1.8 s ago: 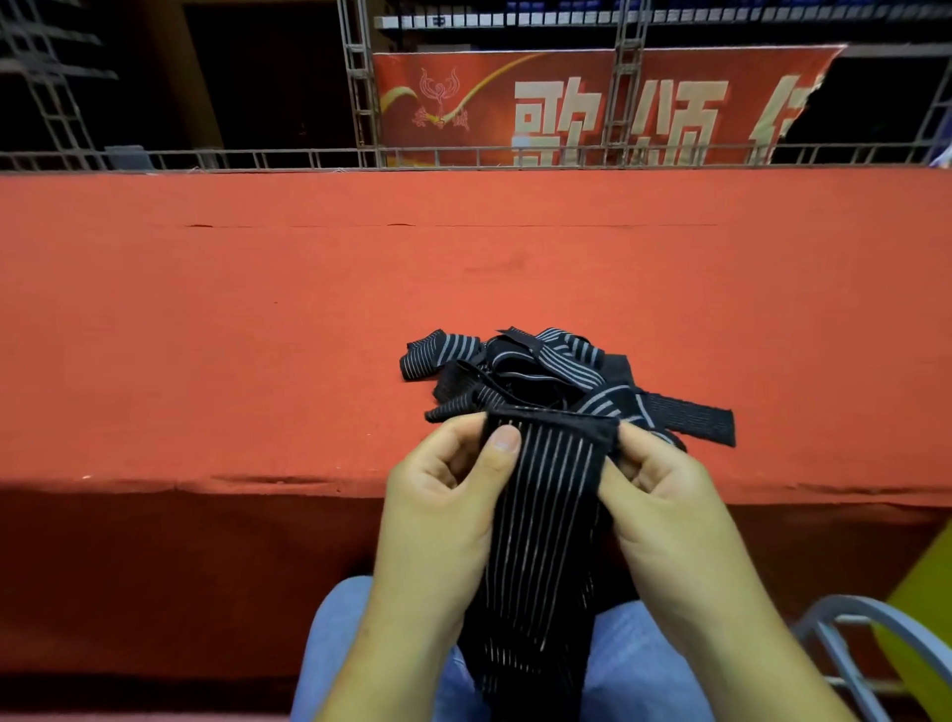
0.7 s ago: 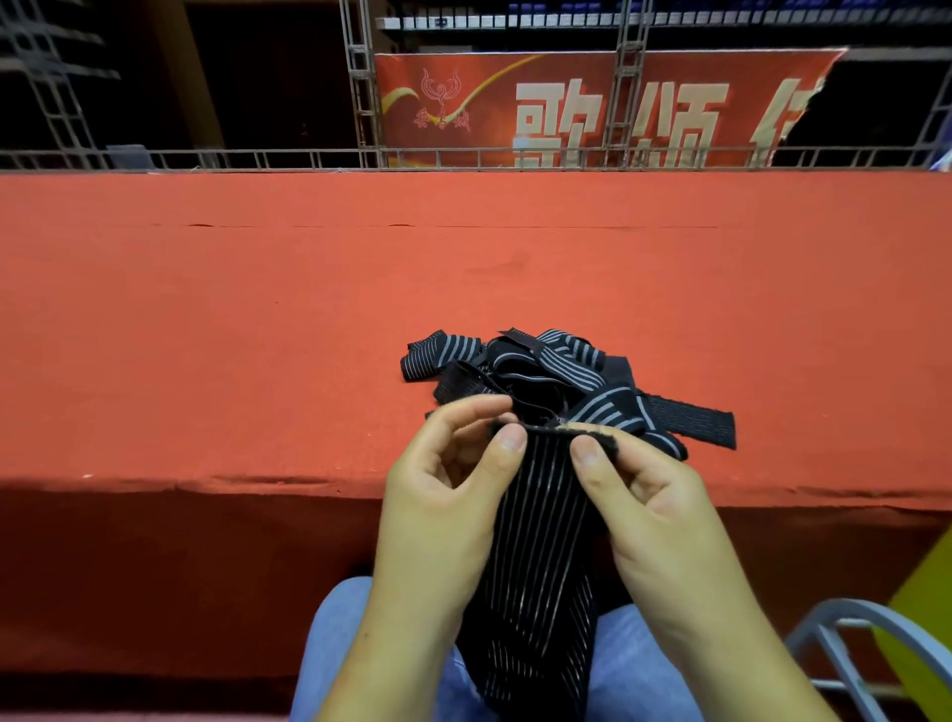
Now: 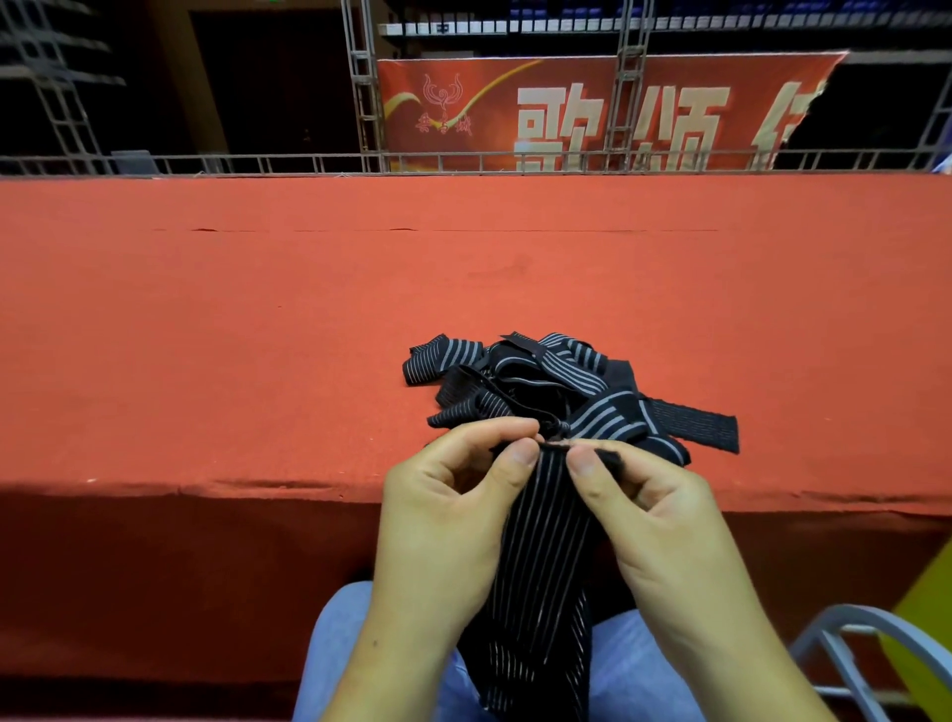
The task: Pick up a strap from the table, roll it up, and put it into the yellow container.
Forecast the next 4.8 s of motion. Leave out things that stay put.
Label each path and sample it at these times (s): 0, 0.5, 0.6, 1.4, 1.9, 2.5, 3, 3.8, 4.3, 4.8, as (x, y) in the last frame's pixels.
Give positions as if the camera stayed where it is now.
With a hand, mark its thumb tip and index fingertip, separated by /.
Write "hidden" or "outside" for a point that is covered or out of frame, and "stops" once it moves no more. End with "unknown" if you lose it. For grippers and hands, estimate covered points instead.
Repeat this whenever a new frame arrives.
black strap with thin grey stripes: (541, 543) (537, 544) (538, 543) (546, 544) (565, 534) (597, 473) (605, 433) (627, 415) (562, 501) (558, 514)
left hand: (531, 445)/(538, 422) (528, 452)/(532, 426) (527, 448)/(522, 413) (523, 447)/(538, 428) (538, 463)/(549, 442) (559, 485)/(556, 457) (541, 486)/(551, 477) (513, 500)/(530, 519) (530, 445)/(542, 416) (539, 465)/(542, 436)
right hand: (580, 458)/(547, 448) (556, 483)/(529, 464) (559, 483)/(530, 474) (572, 461)/(539, 471) (608, 455)/(555, 450) (658, 379)/(615, 375) (665, 315)/(632, 320) (699, 288)/(661, 291) (592, 435)/(558, 431) (583, 444)/(551, 491)

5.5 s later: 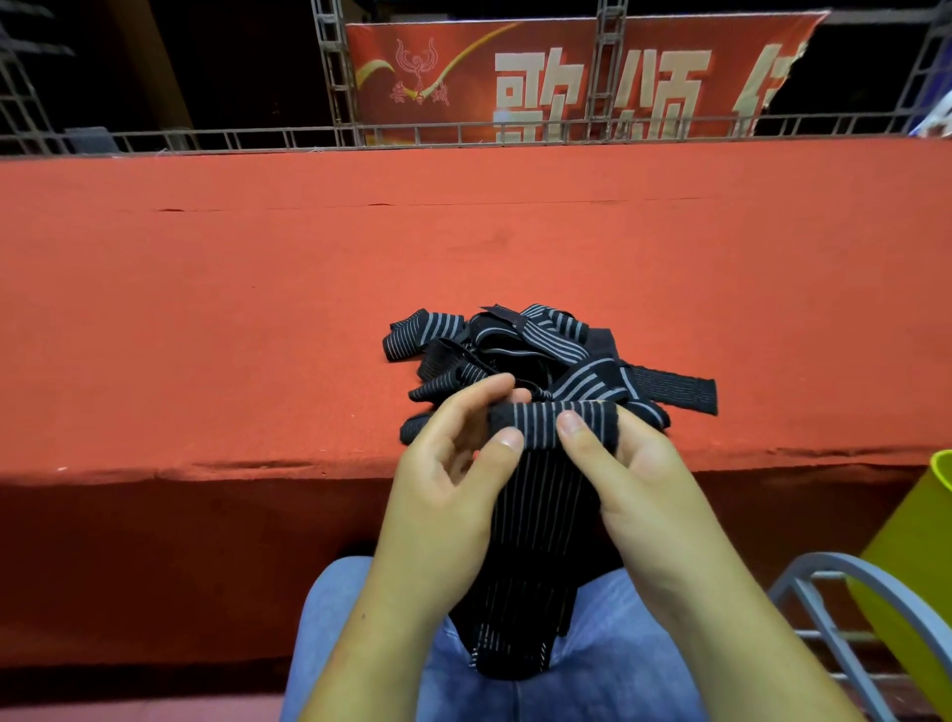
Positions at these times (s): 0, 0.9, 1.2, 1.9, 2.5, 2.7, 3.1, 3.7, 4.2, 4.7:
left hand: (515, 437)/(518, 381) (524, 436)/(529, 406) (507, 431)/(513, 400) (512, 441)/(517, 390) (510, 424)/(505, 371) (516, 424)/(508, 372) (504, 434)/(512, 397) (495, 457)/(514, 399) (511, 429)/(483, 365) (515, 438)/(528, 400)
right hand: (562, 418)/(538, 416) (559, 416)/(540, 430) (567, 420)/(515, 453) (564, 427)/(534, 424) (555, 419)/(530, 415) (556, 419)/(533, 418) (564, 413)/(526, 426) (566, 421)/(533, 422) (552, 417)/(527, 410) (567, 419)/(541, 419)

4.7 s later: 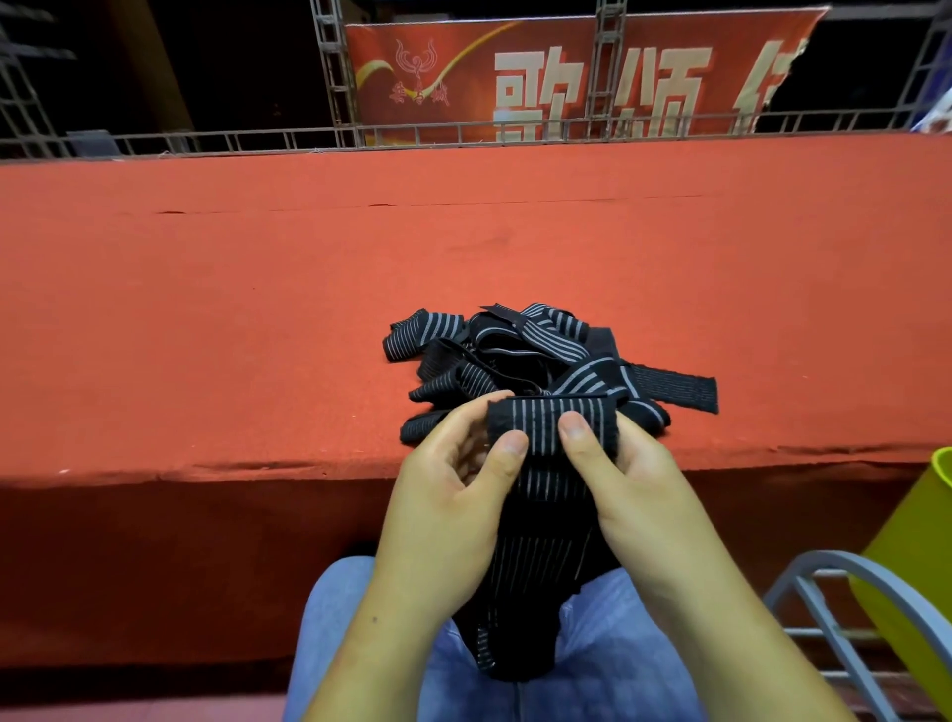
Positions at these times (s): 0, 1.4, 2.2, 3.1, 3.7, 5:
left hand: (512, 437)/(525, 398) (522, 424)/(509, 370) (521, 430)/(533, 404) (525, 474)/(539, 420) (541, 445)/(531, 389) (515, 464)/(530, 416)
right hand: (564, 417)/(538, 418) (548, 418)/(530, 413) (567, 418)/(541, 420) (565, 399)/(521, 415) (574, 414)/(545, 413) (577, 394)/(526, 420)

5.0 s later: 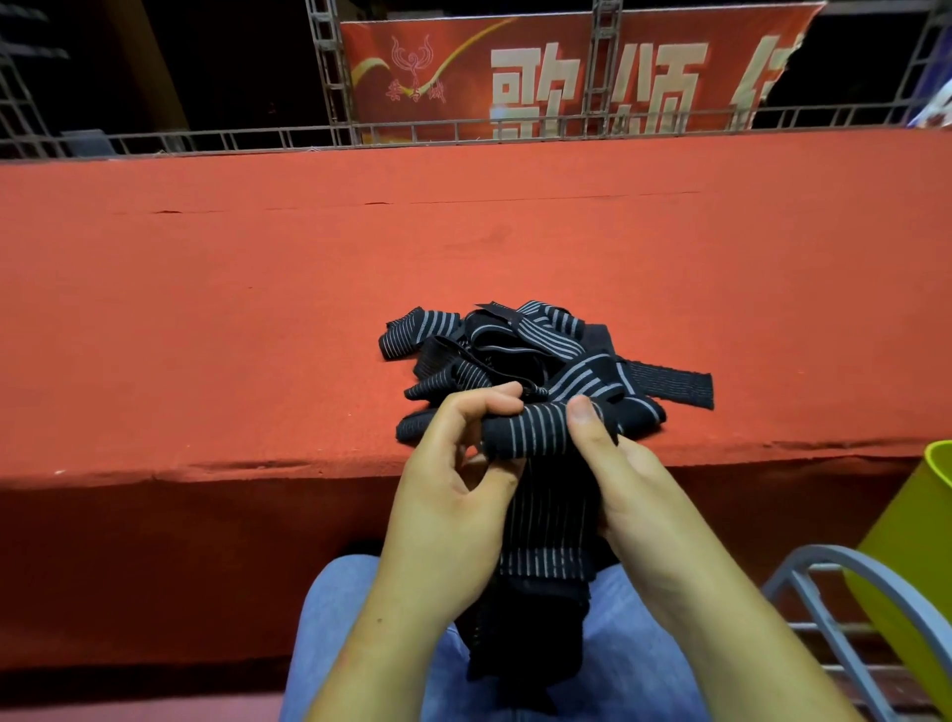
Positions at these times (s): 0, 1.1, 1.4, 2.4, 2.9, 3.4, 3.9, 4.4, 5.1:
black strap with thin grey stripes: (547, 459) (552, 455) (578, 440) (607, 413) (641, 404) (671, 395) (622, 417) (609, 431) (583, 436)
black strap with thin grey stripes: hidden hidden (529, 640) (513, 616) (501, 609) (488, 600) (416, 378) (426, 397) (407, 404)
left hand: (509, 463)/(522, 414) (540, 441)/(521, 388) (557, 463)/(570, 445) (512, 458)/(507, 531) unknown
right hand: (570, 392)/(520, 419) (565, 412)/(538, 415) (608, 383)/(574, 378) (659, 356)/(624, 349) unknown

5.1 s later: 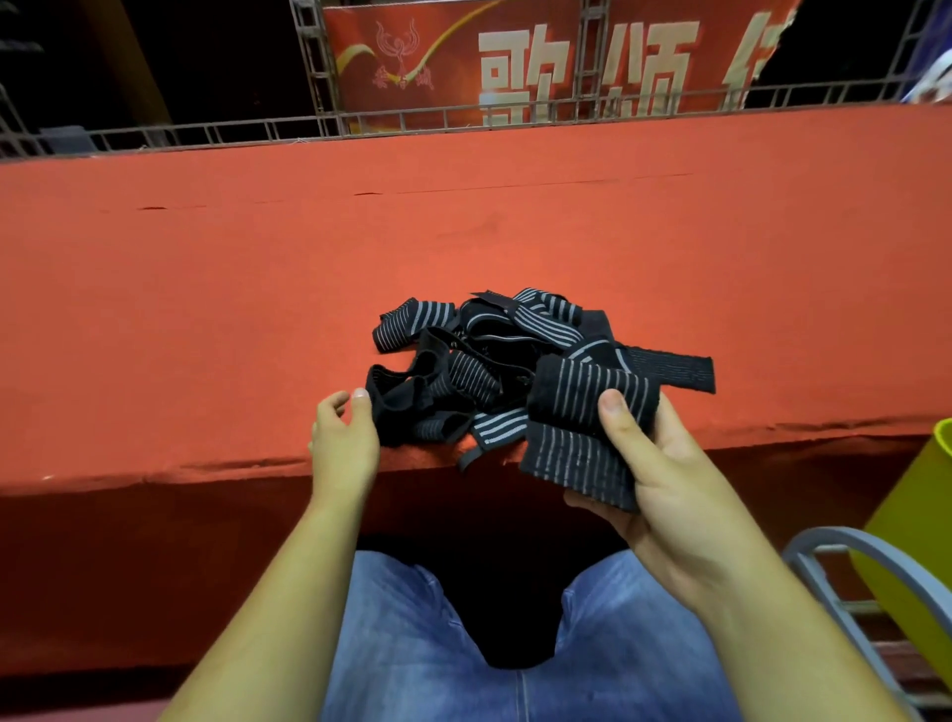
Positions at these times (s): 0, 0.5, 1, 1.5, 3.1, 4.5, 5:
black strap with thin grey stripes: (586, 424) (550, 438) (536, 444) (537, 442) outside hidden hidden
left hand: (358, 388)/(353, 396) (480, 367)/(527, 382) (509, 461)/(512, 399) (514, 450)/(511, 401) outside unknown
right hand: (610, 400)/(589, 371) (559, 439)/(558, 393) (547, 443)/(535, 400) (540, 448)/(547, 380) outside unknown

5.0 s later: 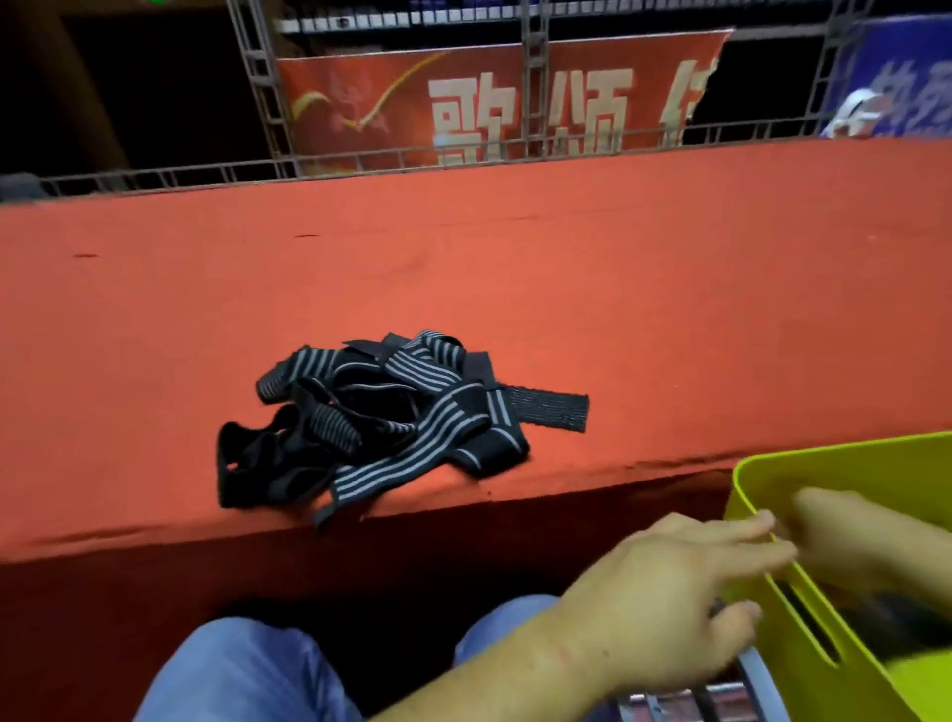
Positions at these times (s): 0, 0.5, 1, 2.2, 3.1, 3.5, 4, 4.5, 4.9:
black strap with thin grey stripes: (268, 462) (268, 462) (296, 456) (297, 562) (378, 547) (384, 541) (336, 607) (329, 607) (396, 560)
black strap with thin grey stripes: hidden hidden (302, 469) (302, 469) (302, 469) (291, 469) (240, 573) (215, 554) (223, 581)

